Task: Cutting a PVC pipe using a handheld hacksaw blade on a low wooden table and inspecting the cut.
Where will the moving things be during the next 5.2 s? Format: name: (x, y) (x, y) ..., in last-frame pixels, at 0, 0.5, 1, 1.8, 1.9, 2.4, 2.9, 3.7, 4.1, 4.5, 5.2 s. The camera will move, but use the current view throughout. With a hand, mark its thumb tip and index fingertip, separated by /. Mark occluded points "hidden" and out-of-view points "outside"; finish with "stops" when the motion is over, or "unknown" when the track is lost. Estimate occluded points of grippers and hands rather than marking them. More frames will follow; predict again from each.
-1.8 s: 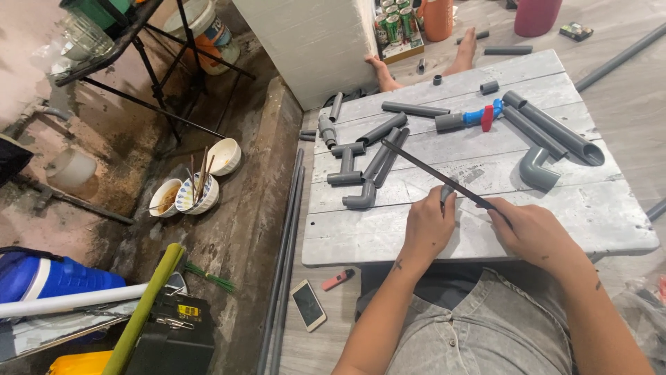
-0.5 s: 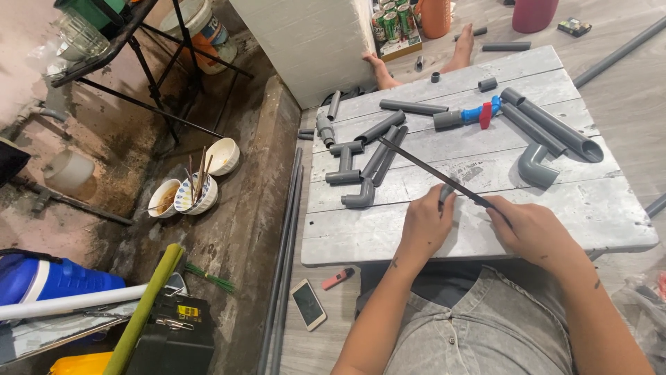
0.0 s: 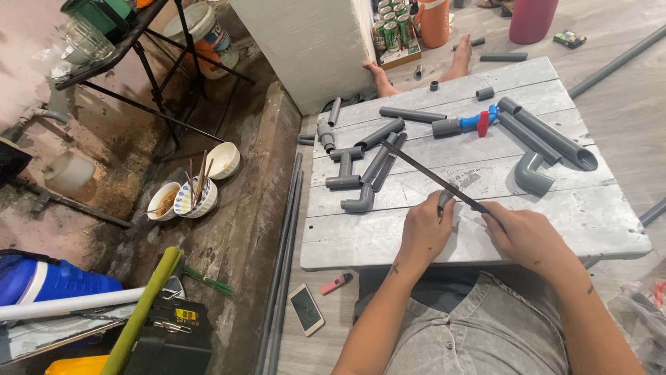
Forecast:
hacksaw blade with taped handle: (439, 181) (438, 181) (436, 178) (436, 183) (443, 175) (451, 168) (452, 172) (445, 192) stops
left hand: (450, 205)/(447, 197) (449, 201)/(444, 196) (450, 198)/(449, 196) (448, 205)/(444, 195) (445, 205)/(443, 195) (455, 200)/(448, 201) (437, 206)/(436, 190) (448, 214)/(443, 202) stops
right hand: (490, 222)/(484, 209) (490, 222)/(483, 209) (490, 224)/(484, 213) (493, 225)/(486, 215) (497, 223)/(488, 215) (499, 218)/(493, 212) (499, 229)/(489, 210) (483, 248)/(476, 211) (479, 246)/(473, 209) (487, 255)/(476, 213) (489, 263)/(475, 215)

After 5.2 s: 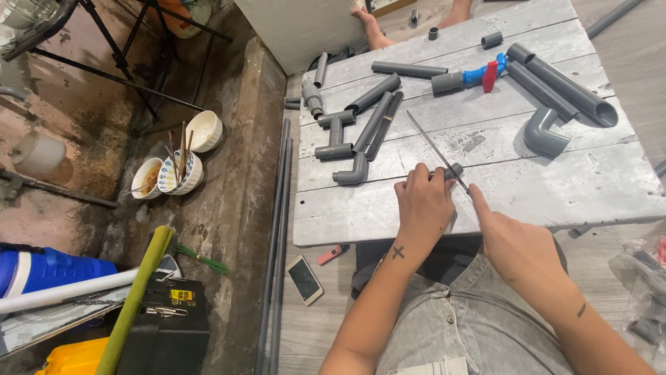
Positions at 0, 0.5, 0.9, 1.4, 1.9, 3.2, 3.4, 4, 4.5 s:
hacksaw blade with taped handle: (444, 161) (454, 159) (460, 149) (453, 158) (464, 143) (452, 156) stops
right hand: (491, 235)/(478, 185) (499, 219)/(488, 185) (512, 210)/(494, 180) (496, 220)/(488, 180) (504, 211)/(501, 172) (495, 216)/(488, 179) (493, 217)/(486, 178) (488, 214)/(480, 175) (495, 225)/(483, 178)

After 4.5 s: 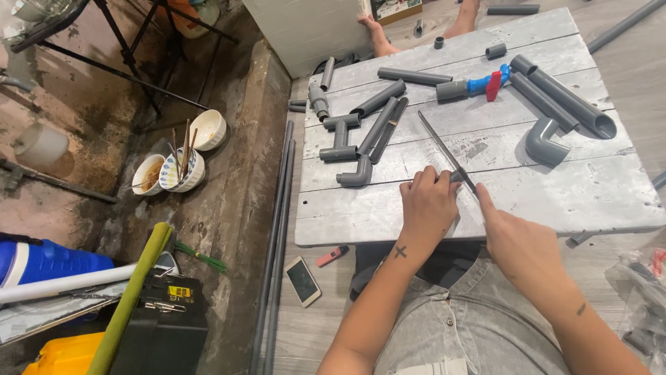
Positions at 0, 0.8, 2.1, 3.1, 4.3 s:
hacksaw blade with taped handle: (454, 161) (453, 161) (467, 180) stops
right hand: (496, 231)/(485, 184) (494, 225)/(485, 182) (514, 253)/(501, 202) stops

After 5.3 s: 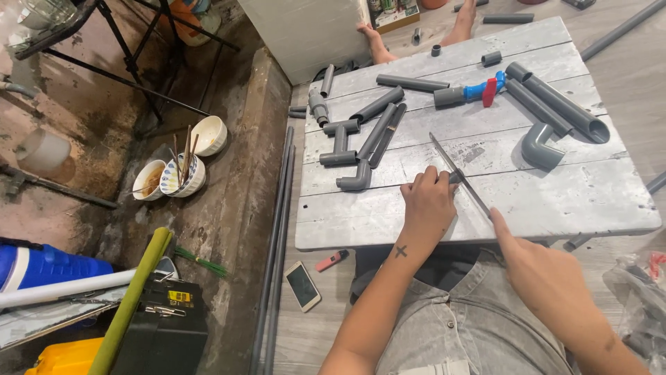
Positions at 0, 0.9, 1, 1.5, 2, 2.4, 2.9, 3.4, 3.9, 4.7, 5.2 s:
hacksaw blade with taped handle: (467, 184) (471, 188) (469, 185) (461, 167) (476, 190) (478, 193) stops
right hand: (515, 260)/(500, 208) (524, 267)/(505, 213) (518, 258)/(505, 208) (499, 239)/(489, 188) (528, 277)/(513, 214) (530, 281)/(514, 222) (535, 287)/(515, 225) (532, 290)/(520, 230) (535, 295)/(513, 232) (535, 292)/(518, 234) (527, 284)/(511, 225)

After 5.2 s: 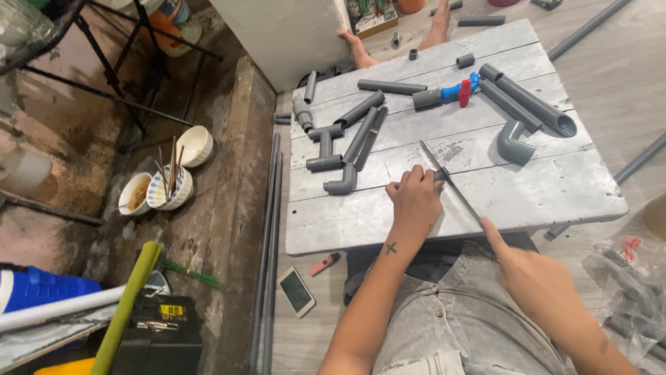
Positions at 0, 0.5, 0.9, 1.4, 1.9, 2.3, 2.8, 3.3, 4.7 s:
hacksaw blade with taped handle: (459, 192) (451, 179) (433, 167) (415, 163) (421, 165) (426, 165) (435, 159) (439, 164) (439, 164)
short grey PVC pipe piece: (437, 176) (442, 178) (420, 169) (406, 171) (405, 172) (405, 176) (425, 180) (435, 181) (457, 192)
left hand: (439, 184)/(434, 181) (442, 188)/(439, 183) (423, 174)/(420, 165) (413, 177)/(405, 171) (411, 179)/(404, 172) (416, 176)/(405, 174) (430, 186)/(422, 179) (437, 193)/(431, 176) (451, 204)/(456, 184)
right hand: (506, 271)/(488, 216) (490, 252)/(477, 204) (484, 217)/(464, 177) (479, 205)/(455, 175) (479, 199)/(460, 177) (483, 197)/(464, 175) (481, 191)/(468, 168) (481, 192)/(470, 171) (479, 196)/(474, 187)

